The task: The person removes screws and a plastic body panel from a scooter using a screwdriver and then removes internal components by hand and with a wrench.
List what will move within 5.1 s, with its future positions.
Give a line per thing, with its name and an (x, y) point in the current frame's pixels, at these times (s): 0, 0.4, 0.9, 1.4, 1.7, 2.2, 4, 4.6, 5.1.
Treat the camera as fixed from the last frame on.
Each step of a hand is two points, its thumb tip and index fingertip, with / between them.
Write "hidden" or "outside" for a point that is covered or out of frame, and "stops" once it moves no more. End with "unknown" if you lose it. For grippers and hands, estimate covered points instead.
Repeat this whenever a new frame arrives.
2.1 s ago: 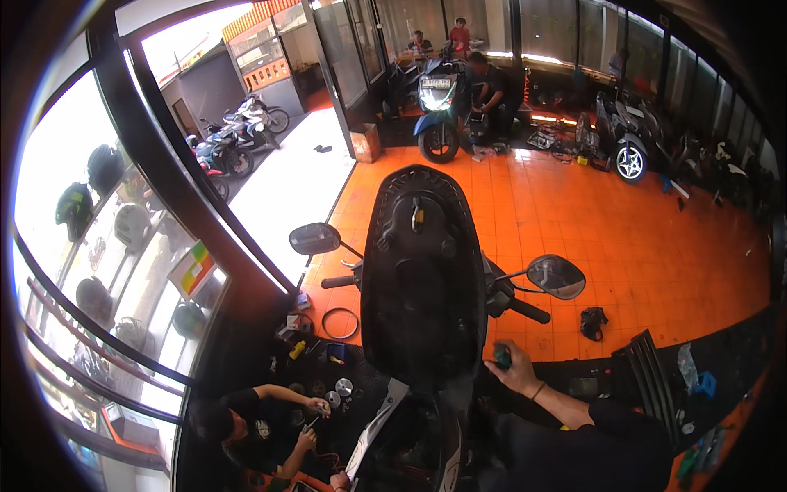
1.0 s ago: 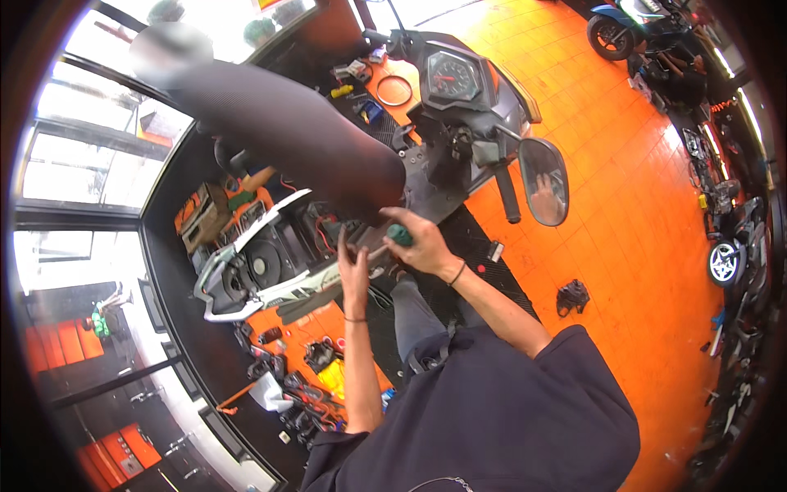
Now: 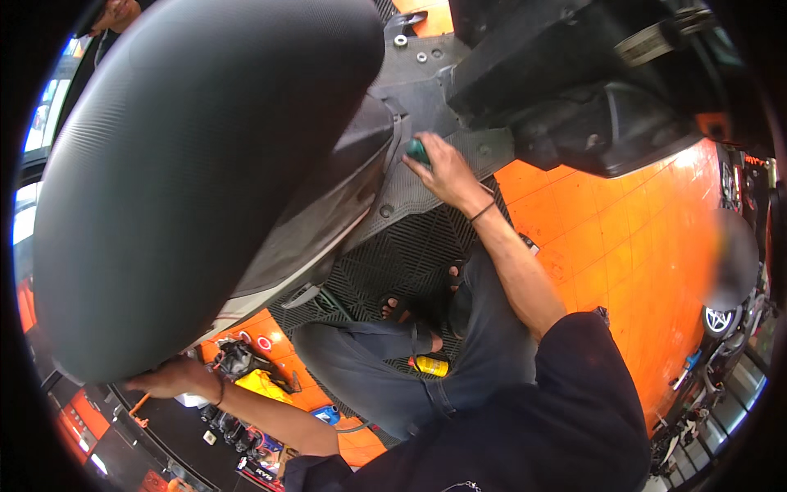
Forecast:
green-handled screwdriver: (417, 151) (379, 140) (538, 259) (537, 244) (518, 160) (456, 97) (440, 73) (436, 70) (438, 78)
black scooter seat: (197, 172) (143, 173) (151, 192) stops
left hand: (125, 380)/(125, 347) (123, 369)/(126, 341) (456, 155)/(443, 154) (483, 124)/(477, 118) (425, 138)/(412, 112) (435, 129)/(403, 95) (433, 124)/(398, 97) stops
right hand: (410, 158)/(421, 138) (384, 149)/(393, 119) (518, 250)/(542, 234) (525, 239)/(547, 221) (505, 154)/(534, 126) (470, 81)/(490, 68) (436, 52)/(471, 49) (439, 59)/(451, 43) (429, 50)/(478, 61)

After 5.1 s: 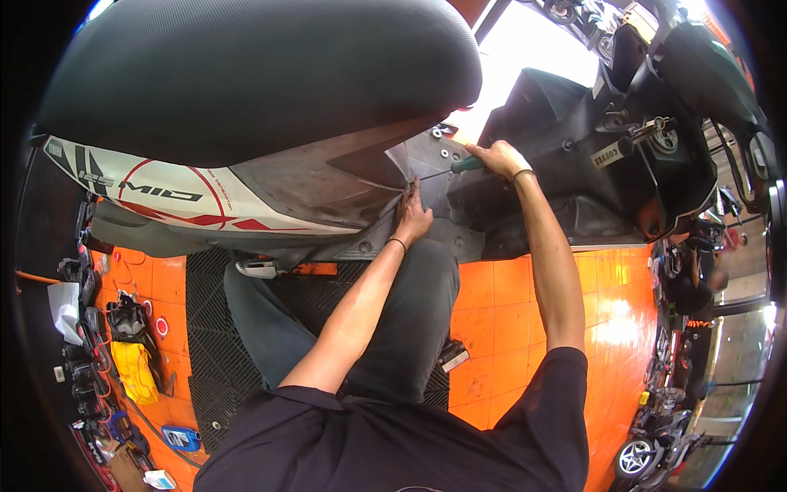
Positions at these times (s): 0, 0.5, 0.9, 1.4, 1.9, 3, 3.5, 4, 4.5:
green-handled screwdriver: (457, 167) (446, 161) (453, 153) (453, 154) (445, 159) (461, 166) (451, 161) (481, 125) (471, 142)
left hand: (427, 210)/(413, 173) (425, 209)/(408, 174) (428, 187)/(419, 164) (426, 170)/(426, 164) (425, 171)/(422, 171) (417, 178)/(409, 173) (405, 172)/(399, 170) (417, 187)/(413, 179) (427, 201)/(421, 195)
right hand: (464, 144)/(490, 168) (457, 152)/(462, 139) (462, 152)/(454, 134) (457, 156)/(449, 135) (452, 152)/(450, 147) (462, 163)/(475, 164) (476, 170)/(467, 156) (498, 135)/(496, 129) (479, 142)/(479, 133)

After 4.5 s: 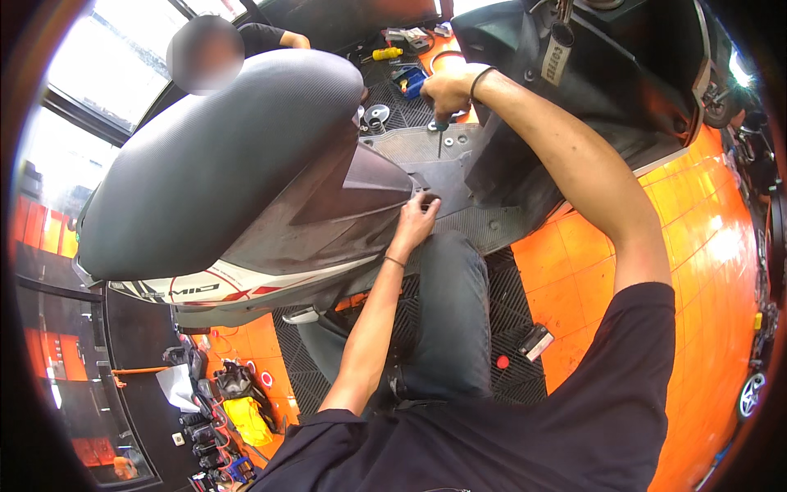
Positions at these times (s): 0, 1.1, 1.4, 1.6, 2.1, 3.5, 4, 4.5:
green-handled screwdriver: (441, 124) (404, 164) (383, 149) (382, 130) hidden (458, 209) (469, 216) (465, 228)
left hand: (438, 199)/(433, 196) (417, 173)/(402, 160) (404, 152)/(386, 137) (411, 159)/(394, 139) (411, 155)/(397, 142) (467, 220)/(464, 219) (379, 289)/(378, 281) (387, 307)/(389, 286)
right hand: (446, 121)/(446, 111) (387, 158)/(393, 141) (368, 138)/(389, 140) (377, 122)/(399, 136) (416, 145)/(406, 142) (457, 189)/(463, 189) (476, 226)/(461, 210) (463, 237)/(458, 225)

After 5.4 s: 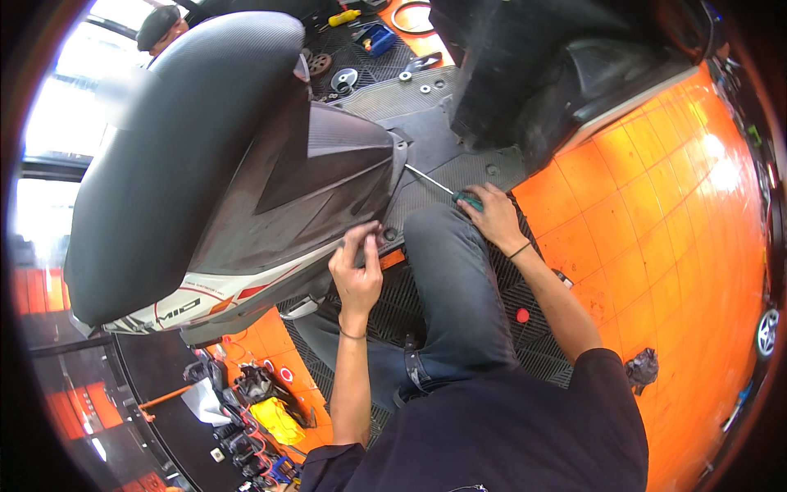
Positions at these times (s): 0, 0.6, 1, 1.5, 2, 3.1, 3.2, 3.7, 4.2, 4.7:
green-handled screwdriver: (460, 197) (455, 204) (455, 206) (451, 206) (450, 205) (449, 206) (449, 210) (455, 209) (456, 210) (471, 206)
left hand: (376, 235)/(381, 223) (408, 142)/(401, 143) (420, 145)/(406, 140) (406, 146)/(396, 139) (413, 145)/(402, 141) (417, 145)/(399, 140) (421, 144)/(402, 141) (429, 146)/(412, 144) (432, 118)/(418, 121) (415, 209)/(408, 206)
right hand: (463, 203)/(477, 195) (459, 218)/(476, 228) (460, 221)/(473, 231) (457, 221)/(469, 229) (454, 222)/(466, 231) (454, 222)/(466, 232) (454, 222)/(467, 233) (458, 221)/(472, 233) (459, 221)/(474, 232) (476, 216)/(490, 233)

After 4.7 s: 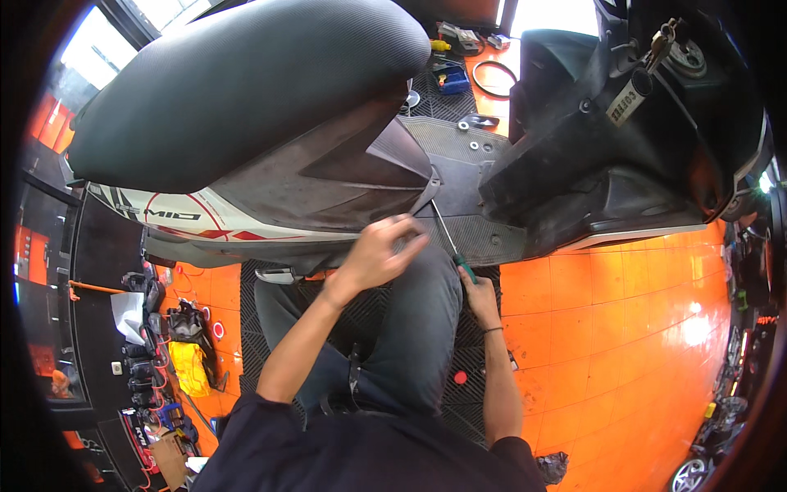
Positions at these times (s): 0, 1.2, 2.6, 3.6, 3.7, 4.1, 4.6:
black scooter seat: (246, 96) (206, 107) (219, 135) (223, 140) (226, 138) (227, 125) (232, 126)
dark gray plastic body panel: (344, 170) (357, 174) (383, 169) (359, 177) (356, 174) (350, 171) (348, 176)
left hand: (422, 242)/(417, 236) (201, 201)/(188, 189) (203, 211)/(189, 190) (199, 213)/(184, 193) (198, 214)/(183, 192) (200, 209)/(185, 189) (194, 216)/(185, 195)
right hand: (461, 272)/(465, 293) (443, 171)/(446, 183) (443, 148)/(447, 154) (434, 159)/(448, 167) stops

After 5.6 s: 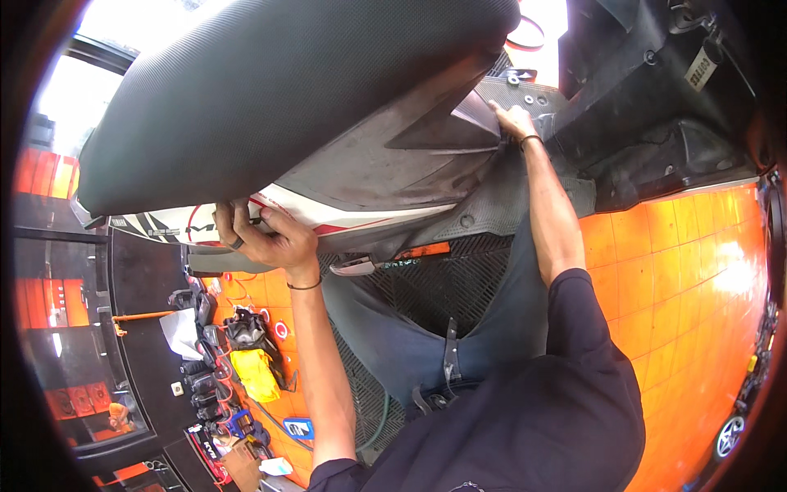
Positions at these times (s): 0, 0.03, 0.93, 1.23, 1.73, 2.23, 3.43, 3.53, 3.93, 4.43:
black scooter seat: (283, 98) (281, 100) (279, 69) (271, 69) (269, 68) (277, 66) (213, 115) (218, 131) (213, 129) (249, 97)
dark gray plastic body panel: (418, 141) (415, 139) (378, 132) (370, 130) (382, 131) (413, 121) (491, 148) (496, 165) (571, 262) (648, 357)
left hand: (259, 214)/(240, 194) (259, 214)/(240, 195) (249, 215)/(225, 201) (247, 213)/(218, 200) (254, 207)/(229, 195) (262, 203)/(235, 194) (255, 229)/(213, 214) (238, 243)/(200, 223) (159, 213)/(166, 197) (159, 198)/(167, 184)
right hand: (492, 105)/(501, 120) (494, 103)/(498, 119) (468, 109)/(483, 113) (467, 113)/(479, 115) (492, 124)/(491, 126) (504, 116)/(507, 114) (605, 43)/(584, 52) (640, 76)/(621, 68) (720, 308)/(693, 307) (705, 399)/(705, 395)

